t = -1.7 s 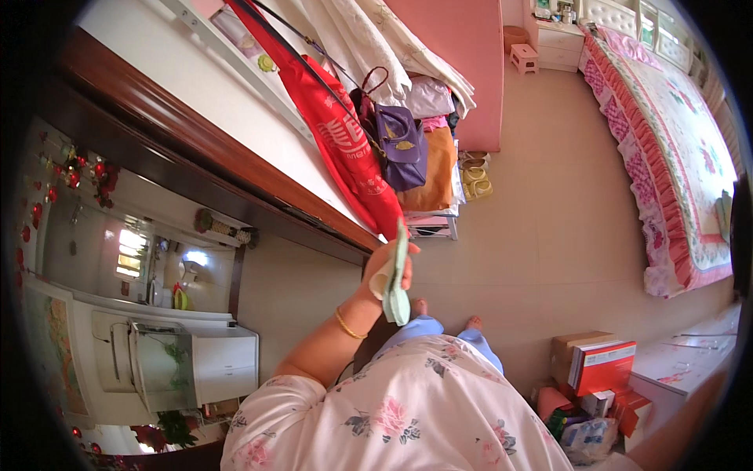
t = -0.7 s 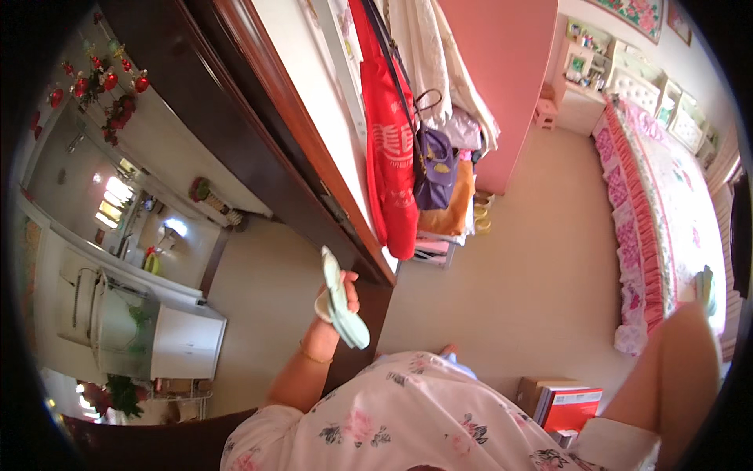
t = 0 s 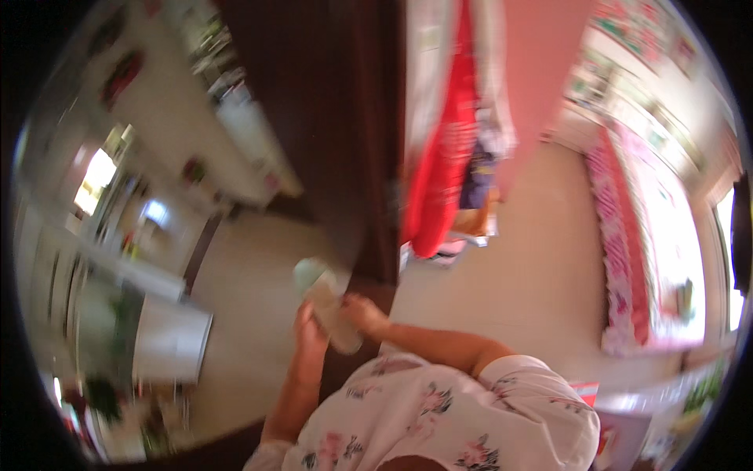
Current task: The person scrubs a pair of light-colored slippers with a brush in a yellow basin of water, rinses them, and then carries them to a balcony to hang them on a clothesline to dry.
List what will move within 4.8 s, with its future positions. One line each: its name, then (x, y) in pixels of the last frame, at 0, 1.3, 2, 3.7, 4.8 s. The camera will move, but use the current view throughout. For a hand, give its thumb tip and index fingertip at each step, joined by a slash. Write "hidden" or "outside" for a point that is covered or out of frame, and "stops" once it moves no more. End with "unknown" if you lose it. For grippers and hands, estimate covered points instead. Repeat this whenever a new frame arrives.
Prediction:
pale green slipper insole: (333, 313) (153, 381) (134, 446) hidden hidden
left hand: (307, 301)/(316, 289) (153, 384)/(154, 379) (138, 453)/(139, 450) unknown
right hand: (337, 314)/(334, 303) (137, 359)/(136, 359) (127, 441)/(129, 443) unknown

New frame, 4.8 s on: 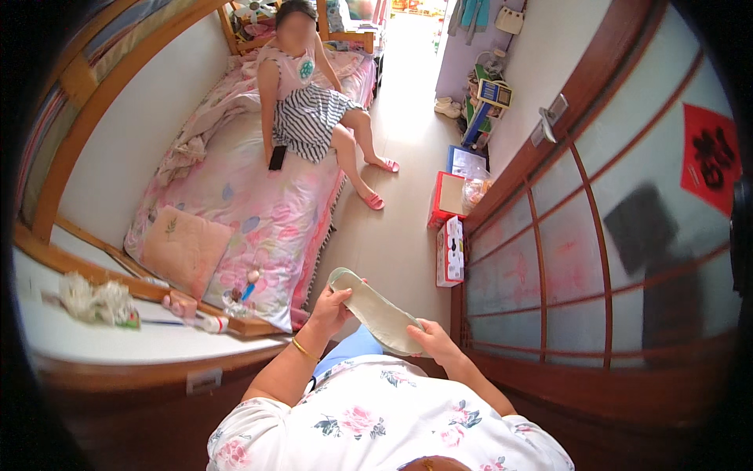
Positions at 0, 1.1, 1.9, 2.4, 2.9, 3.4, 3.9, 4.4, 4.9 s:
pale green slipper insole: (379, 313) (404, 59) (408, 21) (401, 6) outside outside outside outside outside
pale green slipper insole: hidden hidden (395, 18) (393, 6) outside outside outside outside outside
left hand: (352, 290)/(354, 277) (396, 54)/(395, 53) (404, 20)/(404, 21) (399, 7)/(400, 8) outside outside outside stops
right hand: (410, 328)/(404, 331) (427, 64)/(422, 70) (418, 20)/(416, 20) (405, 5)/(406, 3) outside outside outside outside outside

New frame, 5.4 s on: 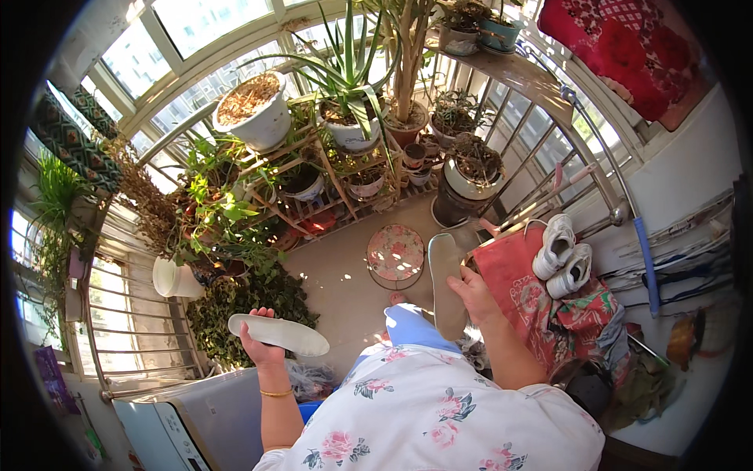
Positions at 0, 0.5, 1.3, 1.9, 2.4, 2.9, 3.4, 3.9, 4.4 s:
pale green slipper insole: (447, 286) (434, 254) (436, 128) outside outside hidden hidden hidden hidden
pale green slipper insole: (279, 334) (375, 246) (426, 120) outside outside hidden hidden hidden hidden
left hand: (244, 321)/(255, 310) (365, 225)/(374, 212) (451, 125)/(442, 100) outside unknown
right hand: (451, 277)/(445, 272) (455, 251)/(456, 244) (458, 119)/(460, 119) outside unknown

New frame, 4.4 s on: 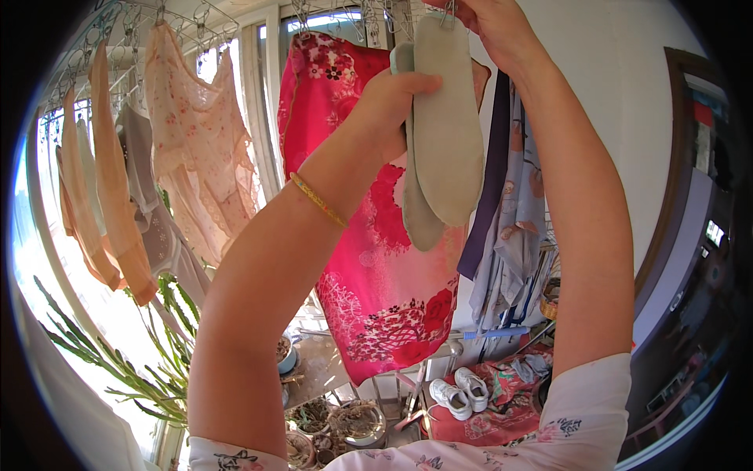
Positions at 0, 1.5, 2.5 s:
pale green slipper insole: (447, 120) (508, 179) (508, 179)
pale green slipper insole: (412, 165) (395, 126) (404, 188)
left hand: (438, 78)/(445, 78) (390, 41)/(393, 36) (266, 321)/(240, 278)
right hand: outside outside (606, 295)/(601, 275)

